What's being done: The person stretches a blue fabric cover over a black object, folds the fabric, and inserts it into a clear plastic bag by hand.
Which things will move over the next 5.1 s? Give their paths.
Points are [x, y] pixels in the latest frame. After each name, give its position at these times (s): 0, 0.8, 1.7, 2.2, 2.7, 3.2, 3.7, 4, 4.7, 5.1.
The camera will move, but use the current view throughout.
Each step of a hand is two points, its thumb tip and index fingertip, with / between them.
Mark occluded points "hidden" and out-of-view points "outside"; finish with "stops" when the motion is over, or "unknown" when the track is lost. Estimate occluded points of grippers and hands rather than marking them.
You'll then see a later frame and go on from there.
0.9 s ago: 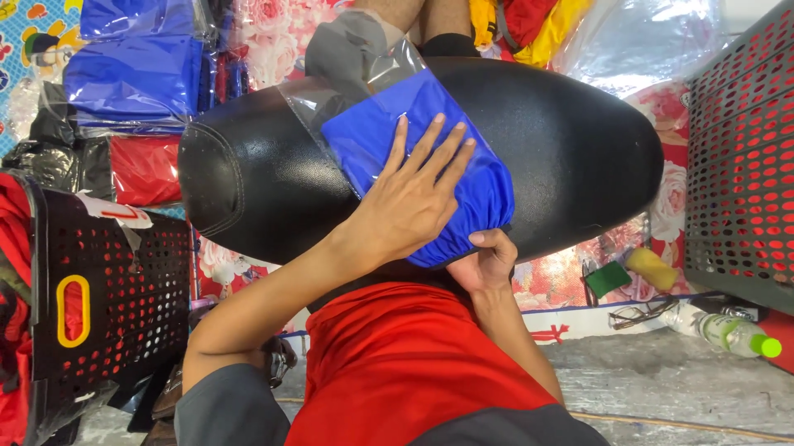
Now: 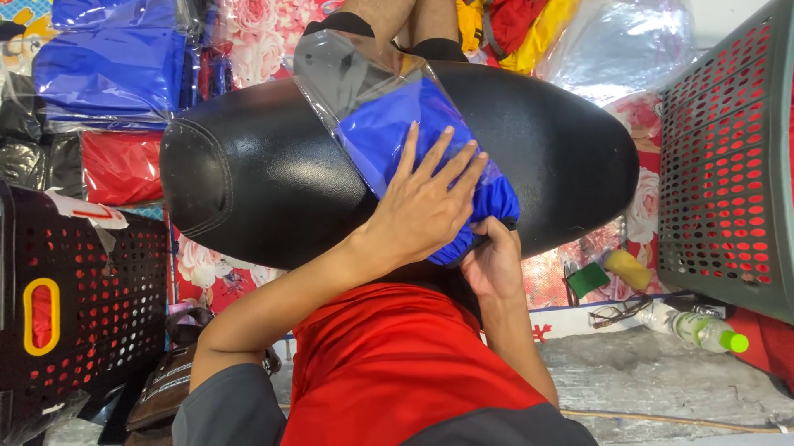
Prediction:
folded blue fabric cover: [429, 167] [457, 148] [466, 138] [476, 150] [469, 144] [467, 140] [460, 166] [461, 166] [445, 155] [450, 149]
clear plastic bag: [391, 124] [441, 118] [465, 133] [473, 144] [469, 148] [469, 149] [463, 172] [461, 173] [446, 165] [448, 161]
left hand: [468, 191]/[486, 153] [501, 203]/[533, 169] [513, 221]/[542, 191] [516, 243]/[542, 216] [518, 239]/[546, 212] [523, 266]/[551, 235] [375, 138]/[355, 89] [350, 140]/[361, 118] [376, 158]/[352, 105] [404, 175]/[409, 159]
right hand: [477, 231]/[476, 215] [495, 208]/[502, 219] [513, 205]/[509, 193] [513, 215]/[509, 205] [515, 229]/[511, 219] [511, 225]/[507, 215] [513, 254]/[502, 202] [515, 246]/[507, 195] [498, 232]/[485, 185] [492, 222]/[479, 182]

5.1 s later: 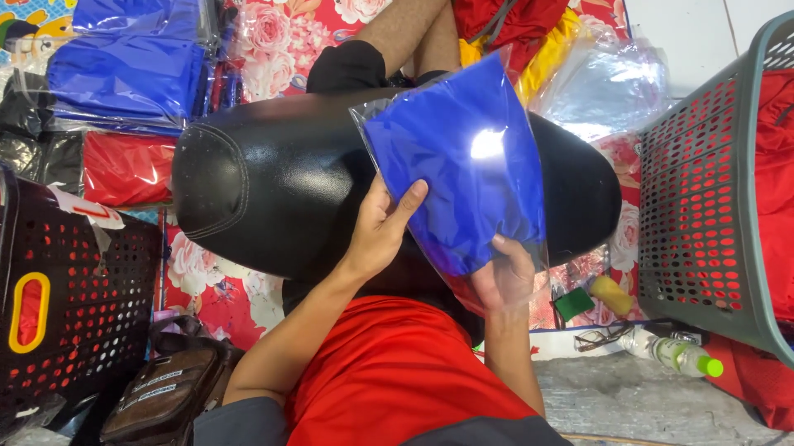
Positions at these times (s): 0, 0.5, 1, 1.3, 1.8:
folded blue fabric cover: [462, 165] [441, 170] [470, 156] [480, 158] [479, 150]
clear plastic bag: [459, 176] [443, 181] [469, 168] [479, 168] [477, 159]
left hand: [421, 186]/[424, 171] [437, 212]/[424, 185] [453, 255]/[435, 197] [459, 283]/[413, 194] [440, 229]/[436, 199]
right hand: [496, 236]/[484, 198] [515, 213]/[503, 209] [542, 216]/[518, 196] [531, 221]/[500, 203] [512, 210]/[489, 205]

